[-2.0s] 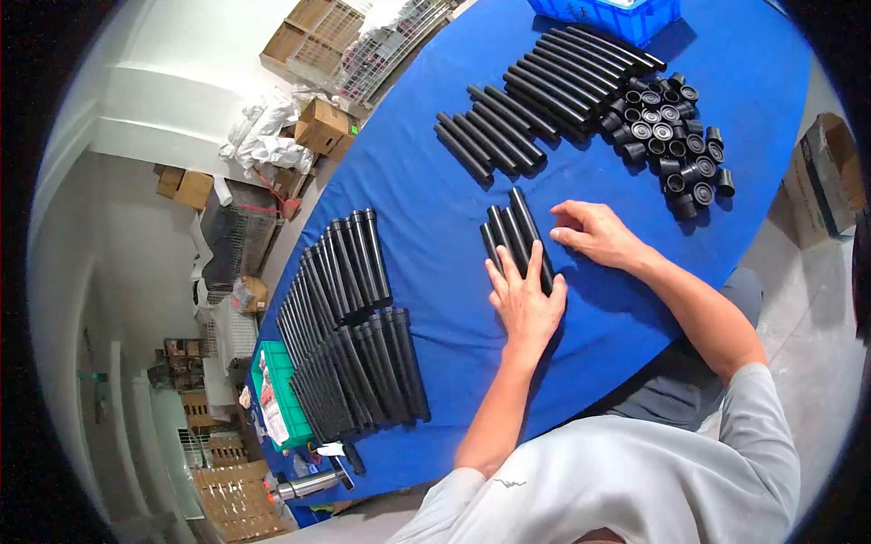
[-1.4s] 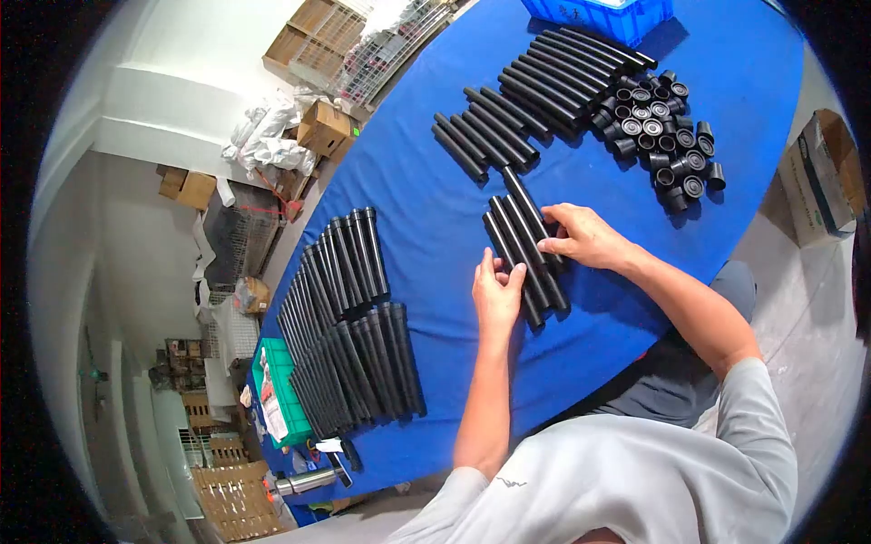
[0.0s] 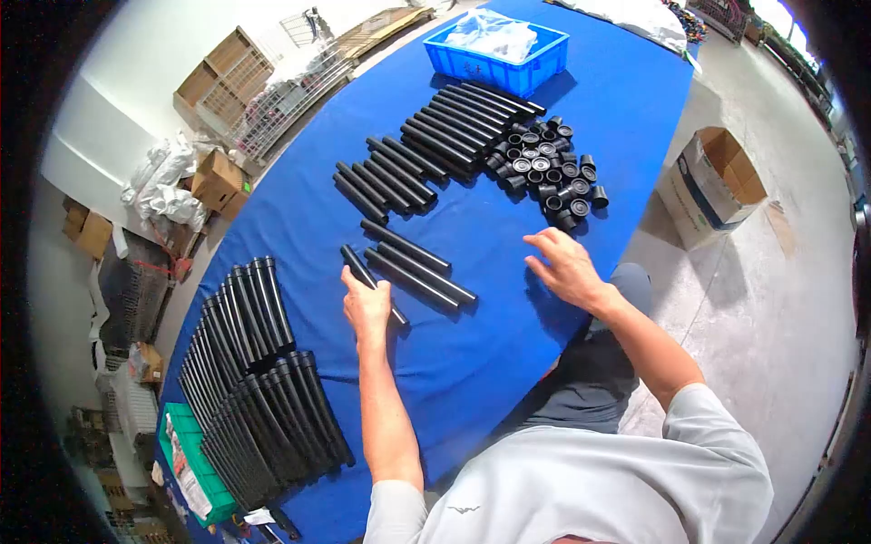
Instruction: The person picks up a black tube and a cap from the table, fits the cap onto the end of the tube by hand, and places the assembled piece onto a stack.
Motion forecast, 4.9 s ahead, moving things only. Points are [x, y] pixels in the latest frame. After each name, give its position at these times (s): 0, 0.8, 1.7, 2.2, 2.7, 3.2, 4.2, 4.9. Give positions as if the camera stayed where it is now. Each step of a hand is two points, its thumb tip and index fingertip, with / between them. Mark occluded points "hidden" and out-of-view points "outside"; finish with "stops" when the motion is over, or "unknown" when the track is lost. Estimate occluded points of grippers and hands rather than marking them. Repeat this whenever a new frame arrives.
black plastic tube: [374, 286] [405, 358] [422, 377] [445, 388] [448, 406] [445, 395] [437, 382] [448, 410]
black round cap: [565, 220] [566, 226] [535, 260] stops
left hand: [381, 284]/[342, 270] [405, 366]/[399, 344] [406, 381]/[410, 369] [427, 411]/[406, 395] [432, 429]/[428, 416] [434, 426]/[424, 408] [432, 404]/[430, 373] [436, 423]/[437, 413]
right hand: [529, 263]/[528, 242] [569, 242]/[567, 212] [472, 394]/[448, 341] [452, 396]/[443, 378] [461, 409]/[447, 389] [457, 396]/[453, 380] [457, 392]/[445, 383] [462, 419]/[441, 392]

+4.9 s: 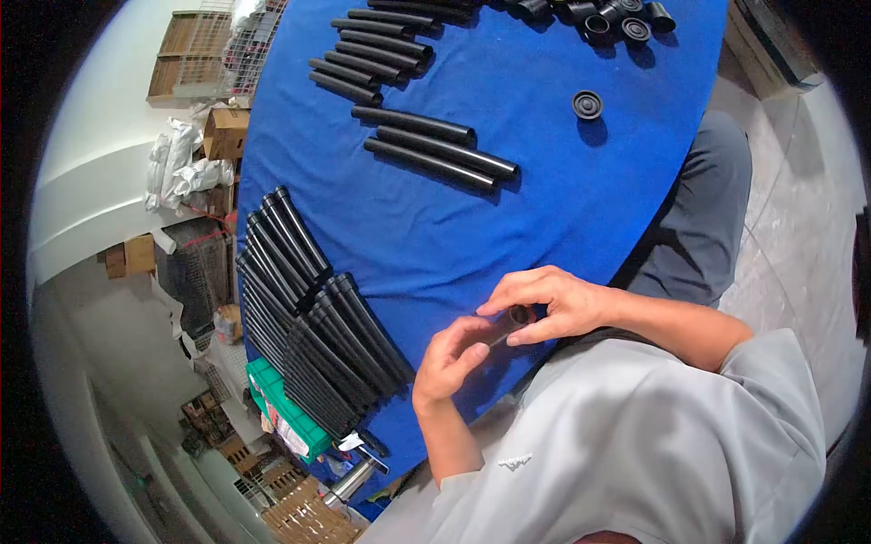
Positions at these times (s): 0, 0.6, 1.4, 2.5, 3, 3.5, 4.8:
black plastic tube: [498, 330] [498, 329] [487, 301] [417, 261] stops
black round cap: [587, 105] [587, 105] [587, 105] [561, 174] [513, 228] [516, 228] [508, 237]
left hand: [486, 347]/[489, 328] [498, 352]/[491, 324] [477, 347]/[472, 331] [454, 255]/[435, 235] [447, 252]/[435, 234] [451, 253]/[442, 238] [450, 252]/[447, 243]
right hand: [514, 346]/[484, 312] [512, 352]/[495, 321] [512, 293]/[510, 276] [558, 196]/[553, 164] [502, 249]/[496, 218] [505, 251]/[499, 222] [503, 257]/[490, 229]

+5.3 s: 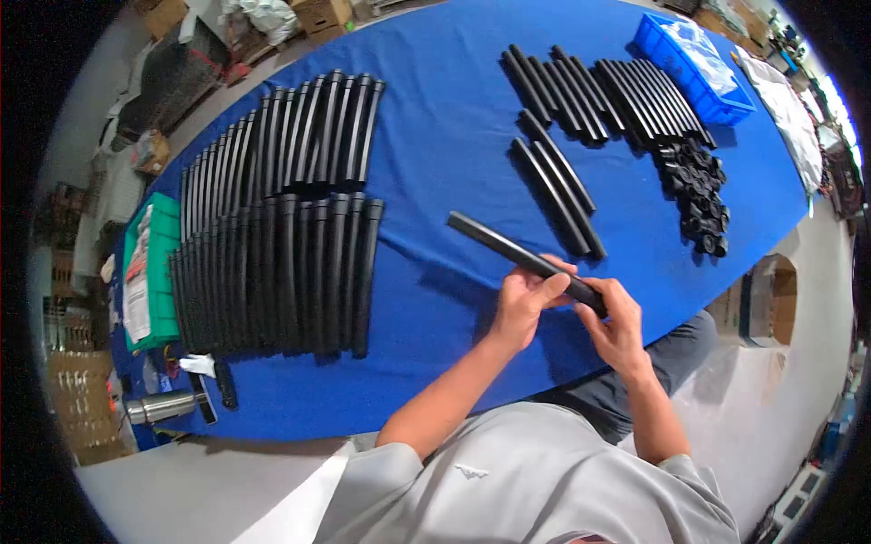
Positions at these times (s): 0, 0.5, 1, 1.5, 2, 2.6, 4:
left hand: [565, 278]/[560, 263] [552, 267]/[541, 261] [549, 265]/[540, 258] [546, 271]/[541, 258] stops

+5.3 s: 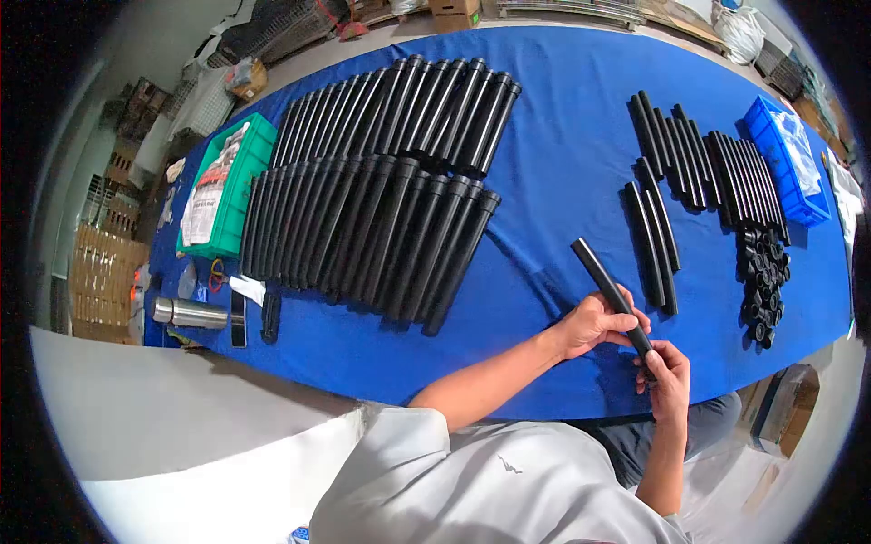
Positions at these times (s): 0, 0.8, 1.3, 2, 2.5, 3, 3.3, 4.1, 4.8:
black plastic tube: [612, 295] [616, 296] [615, 296] [613, 299] [617, 302] [633, 297] [607, 322] [414, 76] [416, 87]
black round cap: [649, 359] [655, 359] [652, 358] [659, 360] [661, 362] [667, 360] [664, 364] [431, 45] [434, 55]
left hand: [634, 319]/[631, 303] [633, 316]/[630, 300] [632, 318]/[630, 302] [628, 318]/[630, 305] [632, 319]/[631, 302] [622, 347]/[620, 334] [606, 338]/[619, 323] [416, 86]/[403, 86] [419, 89]/[403, 85]
right hand: [650, 351]/[645, 346] [647, 353]/[646, 343] [645, 354]/[648, 343] [650, 355]/[648, 345] [645, 358]/[655, 343] [662, 358]/[661, 347] [650, 366]/[648, 348] [637, 348]/[647, 327] [636, 347]/[643, 330]

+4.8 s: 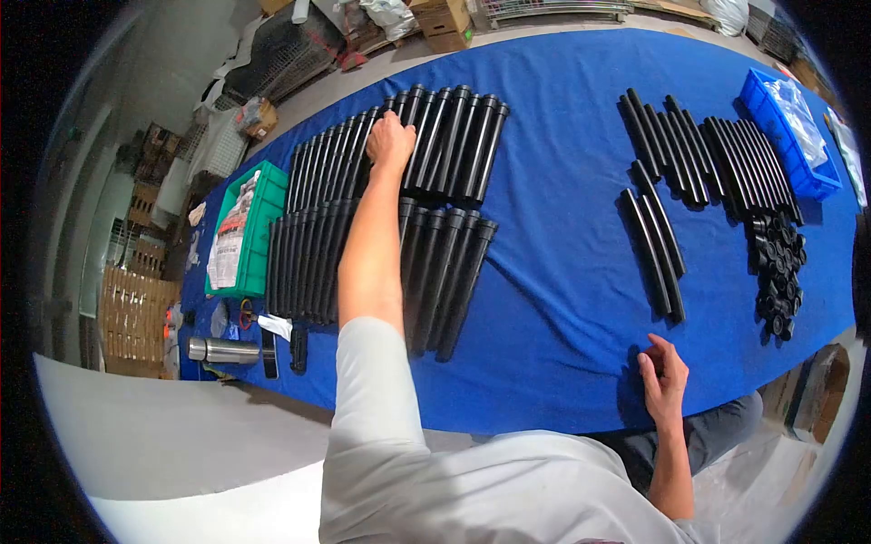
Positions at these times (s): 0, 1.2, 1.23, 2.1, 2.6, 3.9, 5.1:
black plastic tube: [649, 250] [649, 250] [649, 250] [649, 250] [627, 249] [570, 394] [535, 367]
black round cap: hidden [777, 325] [777, 323] [742, 328] [716, 330] stops
left hand: [409, 126]/[394, 124] [630, 284]/[628, 279] [630, 284]/[628, 279] [627, 281]/[625, 275] [603, 265]/[599, 255] [554, 409]/[564, 388] [558, 379]/[567, 347]
right hand: [642, 357]/[648, 339] [771, 327]/[785, 334] [771, 326]/[785, 333] [679, 328]/[706, 294] [634, 320]/[646, 290] [616, 416]/[617, 383] [604, 430]/[619, 367]

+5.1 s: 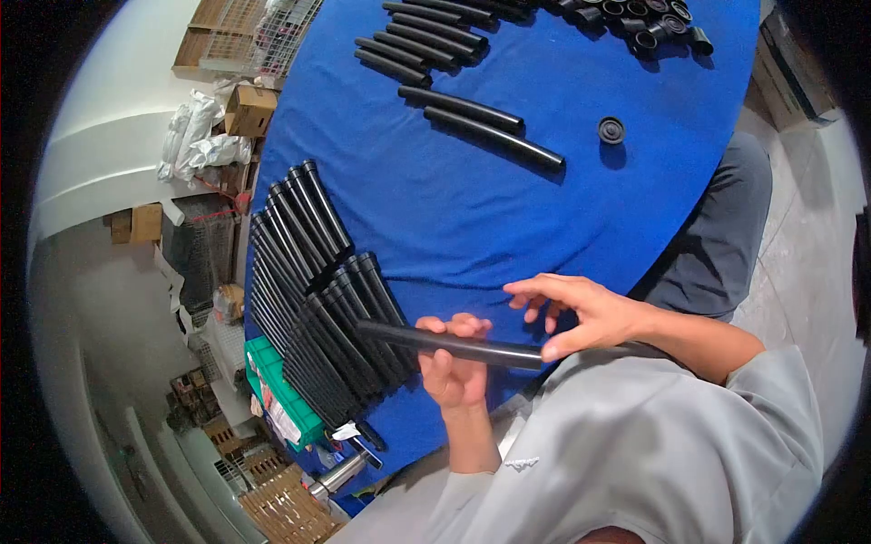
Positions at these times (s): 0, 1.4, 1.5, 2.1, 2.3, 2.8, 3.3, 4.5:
black plastic tube: [450, 344] [515, 337] [515, 337] [511, 332] [511, 332] [477, 239] [451, 216] [455, 221]
black round cap: [611, 131] [611, 131] [611, 131] [611, 131] [611, 131] [611, 131] [611, 135] [556, 197]
left hand: [441, 357]/[440, 319] [513, 358]/[513, 333] [513, 359]/[513, 332] [514, 352]/[506, 332] [512, 348]/[510, 330] [513, 294]/[508, 266] [468, 214]/[468, 200] [475, 220]/[465, 208]
right hand: [541, 358]/[507, 288] [527, 353]/[526, 325] [526, 353]/[527, 324] [525, 344]/[514, 314] [526, 342]/[521, 314] [547, 238]/[544, 231] [599, 152]/[587, 106] [530, 225]/[527, 198]

